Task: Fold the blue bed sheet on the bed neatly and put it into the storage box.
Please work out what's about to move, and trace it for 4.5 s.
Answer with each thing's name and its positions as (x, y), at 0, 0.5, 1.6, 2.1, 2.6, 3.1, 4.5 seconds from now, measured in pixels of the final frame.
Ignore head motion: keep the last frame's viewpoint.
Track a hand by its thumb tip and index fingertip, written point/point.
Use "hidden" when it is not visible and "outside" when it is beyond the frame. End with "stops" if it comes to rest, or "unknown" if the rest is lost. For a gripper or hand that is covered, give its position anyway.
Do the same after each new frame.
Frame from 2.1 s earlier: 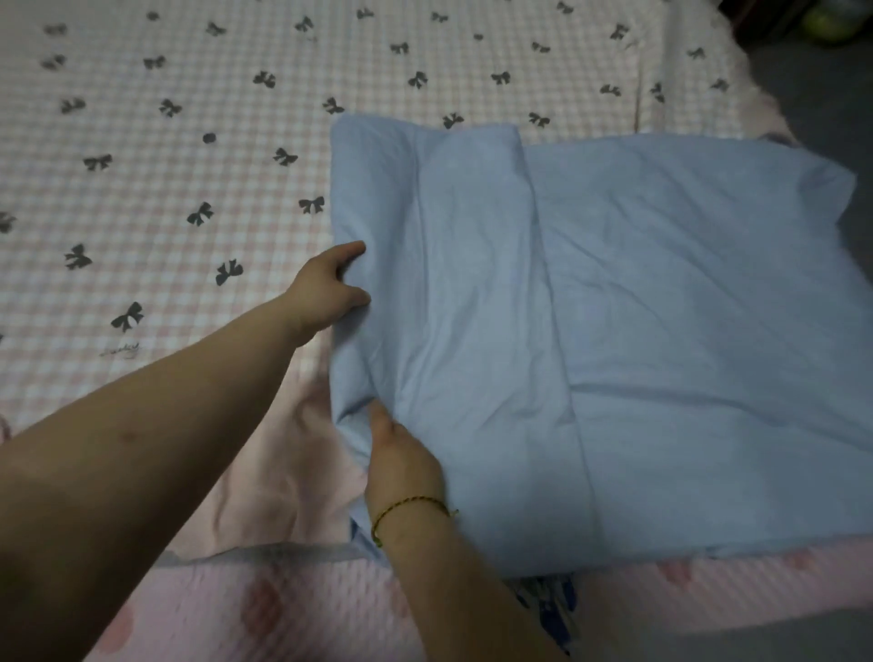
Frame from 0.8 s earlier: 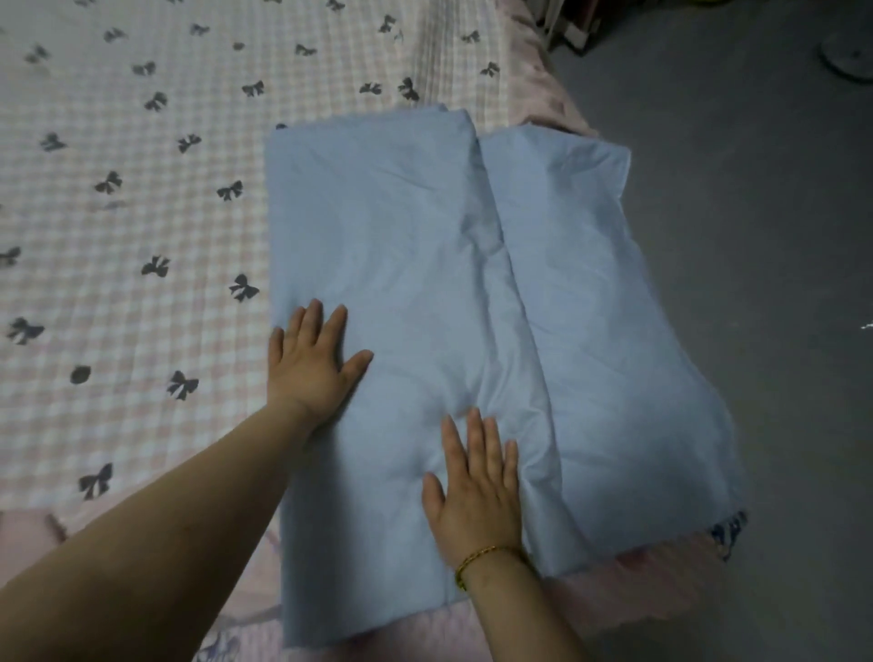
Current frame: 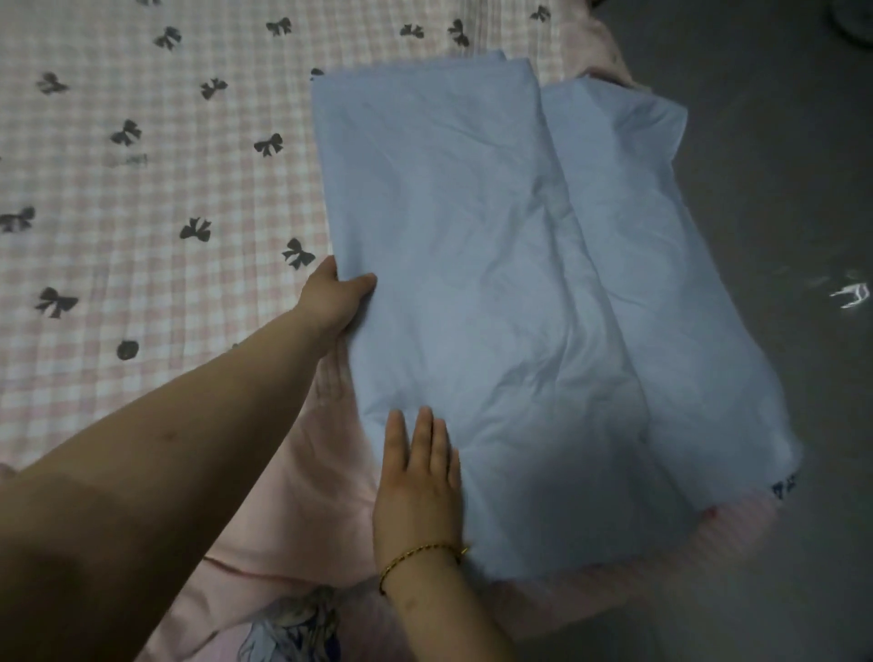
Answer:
light blue bed sheet: (532, 314) (448, 318) (293, 352) (375, 328) (493, 322) (478, 318) (361, 295)
left hand: (370, 275)/(361, 263) (219, 140)/(237, 106) outside (113, 6)/outside (463, 230)/(418, 189) (420, 403)/(395, 399) (275, 98)/(272, 105)
right hand: (392, 475)/(385, 427) (205, 497)/(192, 429) (74, 596)/(60, 523) (331, 564)/(267, 442) (649, 405)/(661, 367) (612, 396)/(616, 393) (459, 115)/(458, 115)

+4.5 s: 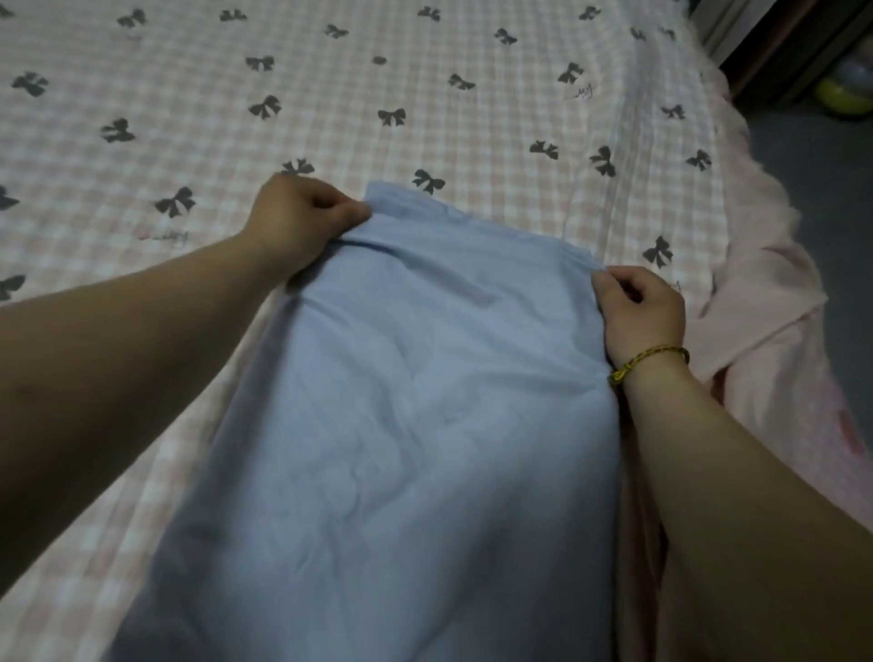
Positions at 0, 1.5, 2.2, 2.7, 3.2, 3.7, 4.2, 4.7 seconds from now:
light blue bed sheet: (409, 478) (410, 480) (387, 581) outside hidden hidden hidden (376, 570)
left hand: (368, 203)/(361, 208) (386, 180)/(376, 170) (284, 499)/(240, 407) outside unknown
right hand: (600, 268)/(595, 263) (599, 281)/(588, 280) (525, 510)/(592, 438) outside unknown

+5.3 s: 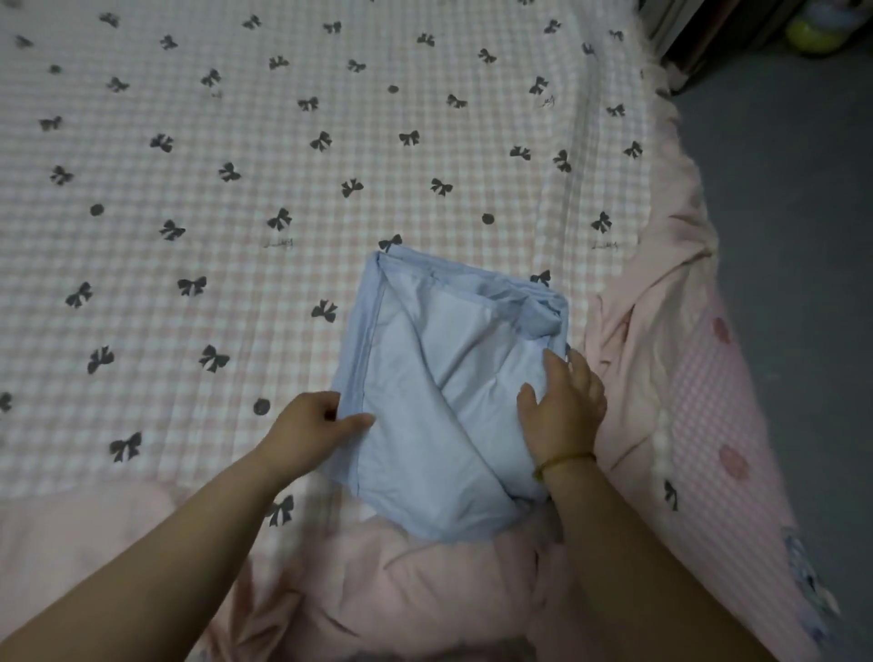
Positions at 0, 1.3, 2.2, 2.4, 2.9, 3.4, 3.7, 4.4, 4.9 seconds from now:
light blue bed sheet: (443, 389) (461, 359) (456, 359) (456, 357) (445, 364) (443, 361) (407, 381) (346, 458) (323, 493)
left hand: (381, 411)/(354, 435) (401, 249)/(388, 255) (441, 332)/(415, 288) (461, 308)/(439, 265) (434, 294)/(401, 249) (394, 363)/(369, 363) (320, 387)/(313, 363) (264, 417)/(263, 426) (248, 484)/(263, 450)
right hand: (526, 373)/(543, 344) (555, 286)/(548, 295) (564, 425)/(558, 406) (479, 320)/(496, 282) (458, 319)/(488, 285) (511, 384)/(533, 380) (492, 400)/(498, 384) (423, 426)/(450, 419) (407, 434)/(461, 392)

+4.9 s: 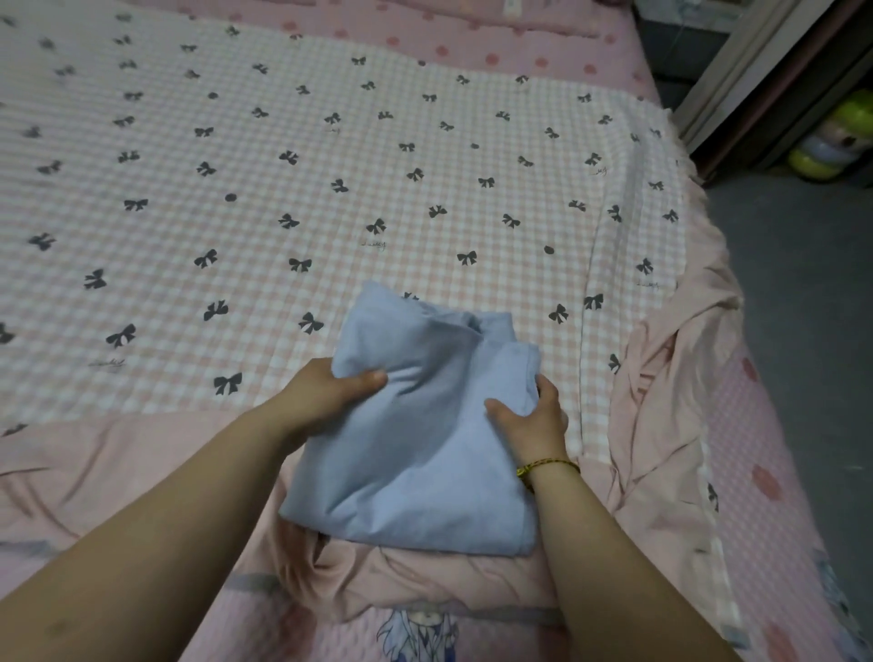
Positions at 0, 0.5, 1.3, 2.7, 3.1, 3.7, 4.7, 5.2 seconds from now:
light blue bed sheet: (420, 426) (401, 450) (425, 538) (419, 494) (427, 410) (421, 369) (428, 387) (292, 585)
left hand: (393, 379)/(385, 373) (344, 469)/(353, 430) (311, 610)/(306, 624) (302, 622)/(308, 560) (323, 394)/(320, 360) (407, 336)/(380, 314) (370, 351)/(359, 359) outside
right hand: (488, 395)/(531, 372) (444, 406)/(483, 382) (513, 643)/(510, 650) outside/(487, 577) (542, 439)/(542, 419) (431, 340)/(466, 313) (485, 393)/(503, 392) (421, 487)/(414, 443)

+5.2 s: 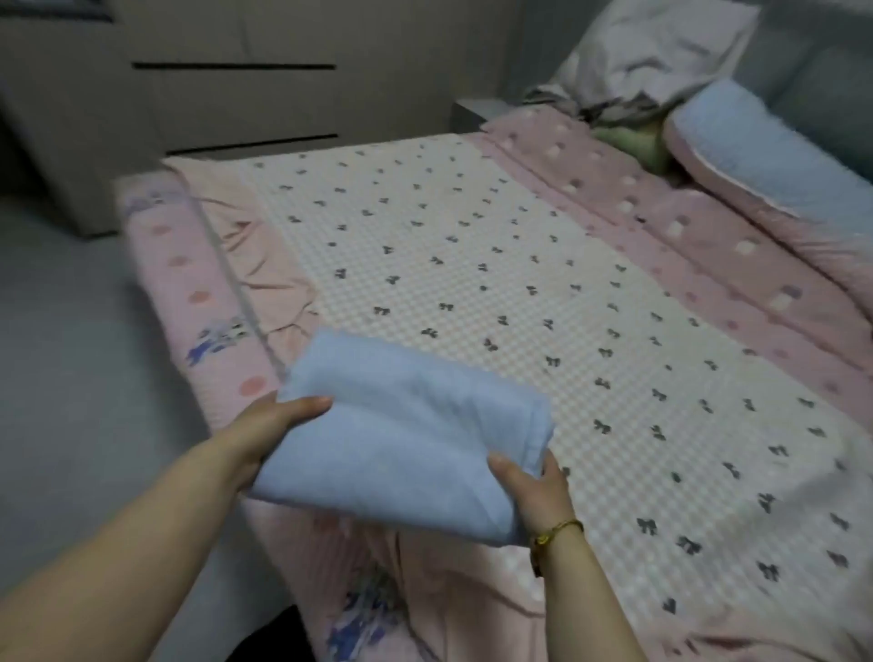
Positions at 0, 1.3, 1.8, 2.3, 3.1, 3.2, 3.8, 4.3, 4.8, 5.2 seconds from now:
light blue bed sheet: (409, 437) hidden outside outside outside outside outside outside outside hidden

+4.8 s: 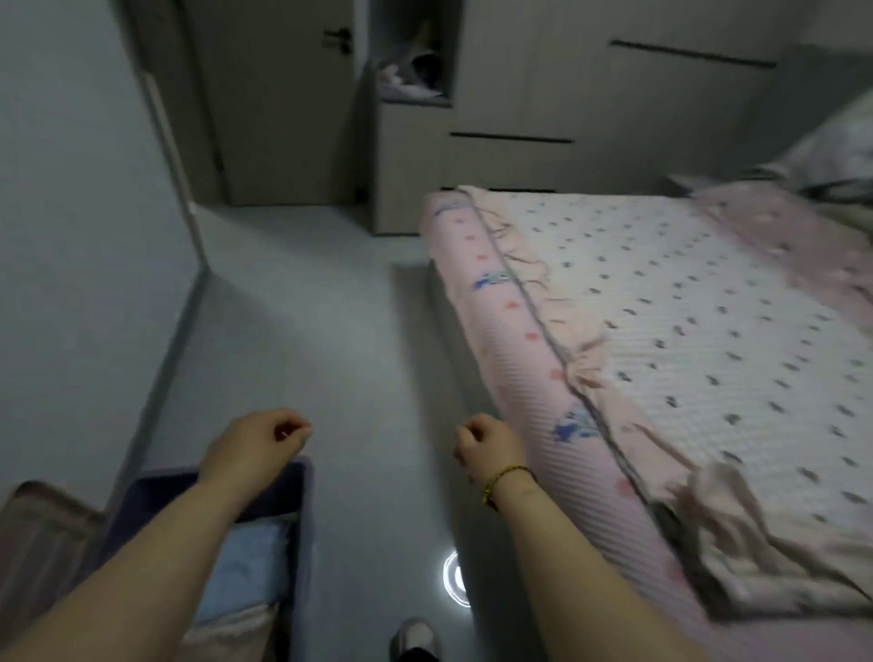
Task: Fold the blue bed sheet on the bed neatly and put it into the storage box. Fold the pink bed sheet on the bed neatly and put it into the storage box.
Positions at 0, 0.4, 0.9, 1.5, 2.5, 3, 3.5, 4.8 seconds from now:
pink checked bed sheet with bows and ruffles: (682, 334) (682, 334) (682, 334) (682, 334) (682, 334) outside outside (869, 430)
left hand: (308, 429)/(310, 428) (615, 552)/(613, 549) outside outside outside outside outside outside
right hand: (461, 432)/(458, 444) outside outside outside outside outside outside outside

